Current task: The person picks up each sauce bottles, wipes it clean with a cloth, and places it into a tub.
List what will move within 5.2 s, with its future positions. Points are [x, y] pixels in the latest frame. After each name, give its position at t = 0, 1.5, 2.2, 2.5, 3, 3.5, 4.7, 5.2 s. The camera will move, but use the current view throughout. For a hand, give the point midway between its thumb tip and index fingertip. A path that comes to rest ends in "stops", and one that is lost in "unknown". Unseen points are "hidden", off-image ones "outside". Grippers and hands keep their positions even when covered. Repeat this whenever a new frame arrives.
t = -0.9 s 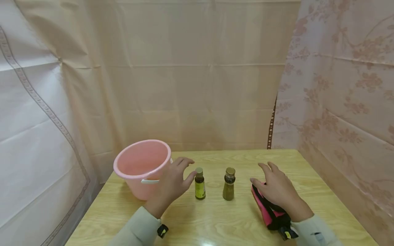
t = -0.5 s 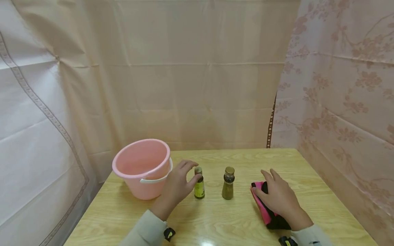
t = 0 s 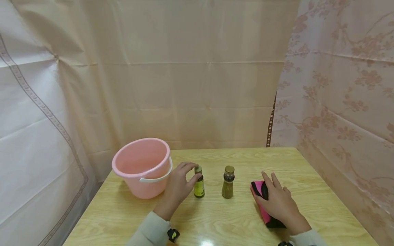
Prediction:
small sauce bottle with yellow-green label: [199, 183] [199, 185] [199, 187] [199, 190] [203, 194] [204, 199] [204, 204] [204, 203]
pink and black cloth: [268, 205] [267, 204] [266, 200] [268, 200] [263, 199] [248, 203] [222, 212] [222, 212]
left hand: [200, 170] [201, 171] [201, 173] [201, 176] [205, 181] [207, 186] stops
right hand: [258, 184] [260, 191] [261, 184] [266, 184] [260, 183] [246, 188] [219, 195] [219, 196]

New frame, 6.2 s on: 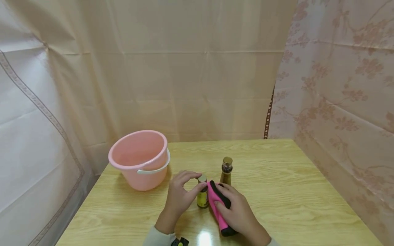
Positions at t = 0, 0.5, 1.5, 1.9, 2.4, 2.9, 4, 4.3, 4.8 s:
right hand: [214, 191] [213, 196] [216, 196] [216, 197] [215, 200] [216, 202] [218, 193] [217, 195] [216, 199]

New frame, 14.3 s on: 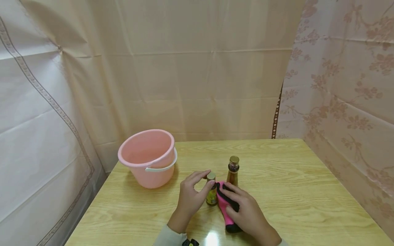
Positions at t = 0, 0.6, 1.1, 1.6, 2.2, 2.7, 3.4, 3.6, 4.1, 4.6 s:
pink and black cloth: [229, 206] [228, 208] [228, 206] [227, 197] [227, 197] [228, 204] [227, 205] [228, 203] [227, 199] [227, 198]
right hand: [224, 197] [223, 199] [223, 196] [223, 188] [223, 188] [222, 195] [222, 195] [223, 194] [224, 190] [222, 189]

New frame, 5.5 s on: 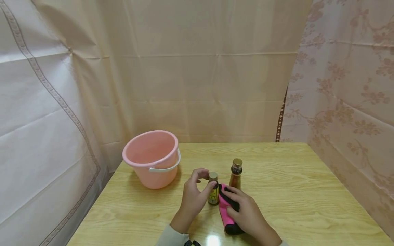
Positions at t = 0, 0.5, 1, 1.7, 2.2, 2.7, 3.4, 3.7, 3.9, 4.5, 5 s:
pink and black cloth: [230, 208] [230, 207] [230, 199] [231, 205] [231, 207] [231, 206] [230, 200] [231, 202] [231, 202] [232, 207] [231, 207]

